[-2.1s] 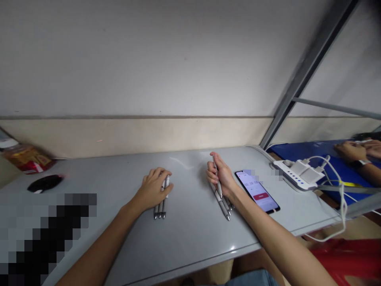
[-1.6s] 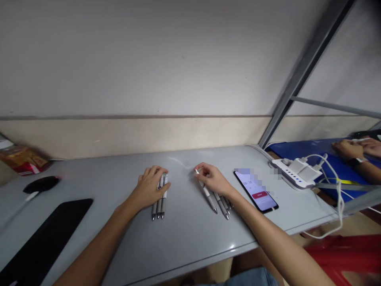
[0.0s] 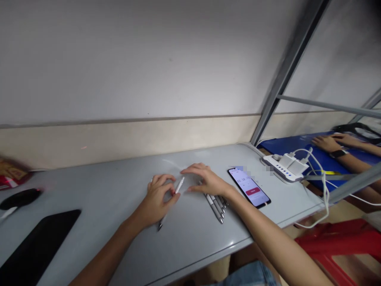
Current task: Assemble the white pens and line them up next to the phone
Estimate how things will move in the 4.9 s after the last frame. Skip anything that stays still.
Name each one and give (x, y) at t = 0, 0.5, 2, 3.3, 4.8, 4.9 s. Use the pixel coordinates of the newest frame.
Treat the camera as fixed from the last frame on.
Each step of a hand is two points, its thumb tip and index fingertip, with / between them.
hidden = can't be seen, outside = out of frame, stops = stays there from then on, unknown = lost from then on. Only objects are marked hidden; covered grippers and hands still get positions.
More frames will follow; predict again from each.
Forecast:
white pen with grey grip: (173, 199) (175, 181) (174, 182) (175, 178) (173, 183) (174, 182)
left hand: (178, 193)/(173, 198) (172, 186)/(174, 186) (172, 185)/(173, 185) (166, 183)/(171, 180) (171, 186)/(173, 189) (171, 186)/(173, 189)
right hand: (188, 190)/(182, 176) (190, 173)/(193, 185) (190, 179)/(188, 179) (199, 172)/(192, 170) (190, 180)/(190, 182) (190, 179)/(191, 183)

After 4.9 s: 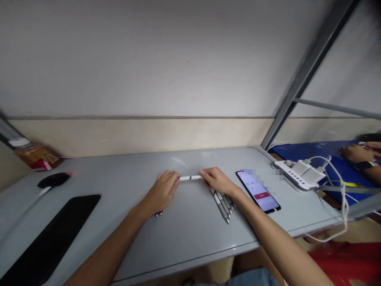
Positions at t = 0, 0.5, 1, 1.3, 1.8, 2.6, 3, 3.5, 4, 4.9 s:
white pen with grey grip: (183, 178) (182, 179) (180, 180) (192, 174) (215, 172) (207, 181) (212, 203) (217, 207) stops
white pen with grey grip: (161, 213) (161, 213) (161, 213) (161, 213) (161, 213) (161, 213) (161, 213) (161, 213) (165, 196) (183, 176)
left hand: (180, 182)/(181, 185) (180, 182)/(181, 185) (171, 183)/(175, 188) (180, 180)/(184, 180) (167, 179)/(165, 177) (168, 179)/(166, 177) (169, 180)/(166, 178) (169, 180)/(165, 180) (172, 184)/(166, 187) (181, 180)/(182, 180)
right hand: (198, 177)/(199, 180) (197, 178)/(198, 182) (195, 179)/(194, 183) (204, 163)/(201, 168) (214, 157)/(212, 153) (203, 168)/(198, 164) (198, 189)/(205, 184) (200, 195)/(204, 186) (198, 183)/(201, 176) (198, 170)/(200, 184)

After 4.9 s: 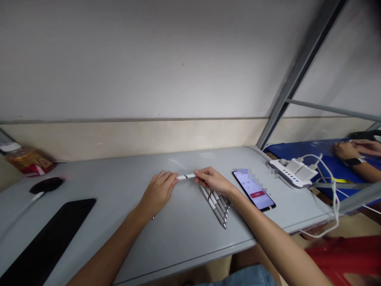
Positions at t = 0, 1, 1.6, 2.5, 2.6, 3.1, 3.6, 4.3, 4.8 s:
left hand: (178, 181)/(180, 182) (176, 180)/(176, 183) (176, 181)/(177, 184) (173, 180)/(178, 179) (175, 181)/(178, 181) (176, 183)/(178, 185) (176, 182)/(178, 185) (175, 182)/(177, 186) (172, 184)/(172, 192)
right hand: (195, 172)/(197, 185) (194, 176)/(193, 176) (195, 178)/(192, 177) (202, 173)/(196, 172) (197, 177)/(192, 175) (194, 178)/(190, 174) (195, 177)/(196, 182) (193, 180)/(193, 179) (190, 182)/(190, 181)

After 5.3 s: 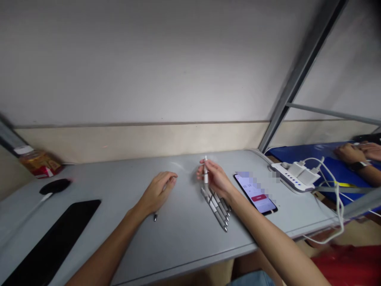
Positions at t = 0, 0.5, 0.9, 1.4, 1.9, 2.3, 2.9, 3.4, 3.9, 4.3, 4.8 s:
white pen with grey grip: (206, 177) (214, 175) (213, 178) (205, 203) (213, 215) stops
white pen with grey grip: (155, 215) (155, 215) (155, 215) (155, 215) (155, 215) (158, 202) (183, 186) (181, 182) stops
left hand: (174, 181)/(178, 181) (164, 182)/(162, 181) (164, 184)/(163, 181) (164, 184)/(163, 181) (164, 184)/(162, 182) (165, 185)/(163, 182) (184, 187)/(184, 187) (181, 185)/(182, 184) (172, 184)/(175, 190) (179, 185)/(180, 188) (179, 185)/(181, 186)
right hand: (205, 163)/(201, 164) (213, 158)/(212, 157) (212, 159)/(210, 158) (192, 186)/(191, 184) (199, 199)/(198, 193) (199, 198)/(197, 192) (193, 186)/(190, 177) (197, 173)/(198, 184) (194, 178)/(196, 186) (195, 179)/(194, 181) (197, 178)/(197, 182)

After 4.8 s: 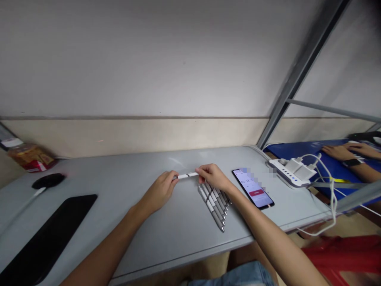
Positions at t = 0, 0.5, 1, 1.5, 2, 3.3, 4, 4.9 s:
white pen with grey grip: (180, 176) (181, 175) (184, 170) (180, 175) (180, 176) (179, 178) (210, 170) (213, 170)
right hand: (196, 173)/(196, 176) (200, 175)/(196, 175) (206, 168)/(200, 166) (195, 176)/(190, 172) (194, 175)/(191, 172) (194, 181)/(191, 175) (210, 154)/(206, 156) (213, 153)/(211, 152)

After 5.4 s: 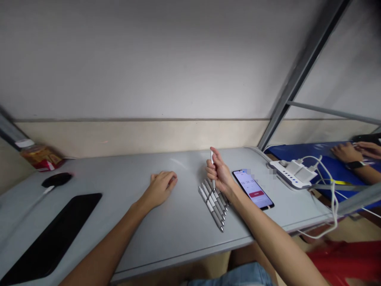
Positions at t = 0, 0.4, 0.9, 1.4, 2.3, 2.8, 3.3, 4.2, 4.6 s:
white pen with grey grip: (213, 171) (213, 170) (205, 174) (204, 207) hidden hidden hidden hidden hidden
bunch of white pens: (221, 199) (221, 199) (221, 199) (221, 199) (208, 207) (198, 196) (169, 178) (152, 182) (162, 179)
left hand: (176, 180)/(176, 182) (176, 181)/(176, 182) (170, 179)/(170, 181) (170, 178)/(171, 180) (170, 177)/(171, 178) (170, 178)/(171, 179) (176, 175)/(179, 167) (182, 187)/(181, 175) (184, 187)/(182, 177)
right hand: (212, 154)/(211, 152) (213, 154)/(212, 152) (204, 162)/(199, 158) (195, 197)/(196, 192) (205, 202)/(207, 178) (209, 199)/(206, 189) (176, 176)/(176, 174) (165, 194)/(162, 181) (164, 205)/(161, 188)

